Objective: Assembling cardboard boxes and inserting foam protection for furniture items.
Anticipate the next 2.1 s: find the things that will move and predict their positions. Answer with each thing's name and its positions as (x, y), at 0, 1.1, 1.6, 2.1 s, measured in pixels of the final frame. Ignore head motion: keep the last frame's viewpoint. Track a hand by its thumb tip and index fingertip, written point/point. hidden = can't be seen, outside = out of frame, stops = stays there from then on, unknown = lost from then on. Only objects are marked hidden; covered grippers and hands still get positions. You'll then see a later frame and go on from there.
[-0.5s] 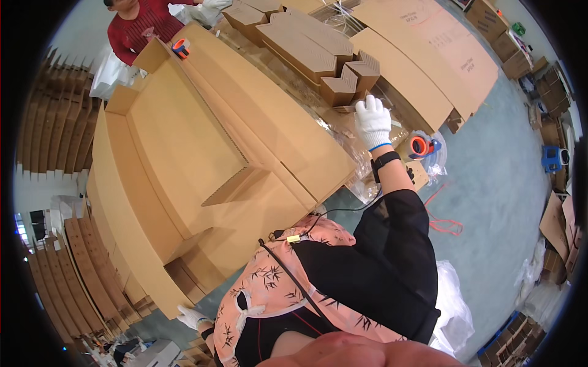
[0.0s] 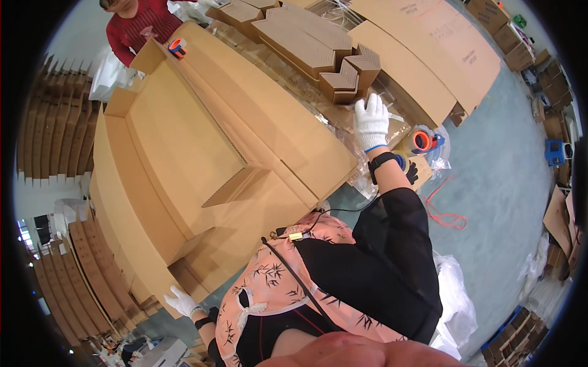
large open cardboard box: (179, 158) (179, 162) (172, 184) (181, 188)
small folded cardboard insert: (347, 116) (246, 127) (208, 196) (187, 241)
left hand: (171, 287)/(164, 295) (174, 268)/(165, 261) (173, 268)/(160, 261) (180, 271)/(165, 261)
right hand: (360, 111)/(362, 99) (250, 145)/(265, 144) (213, 184)/(208, 161) (171, 232)/(176, 223)

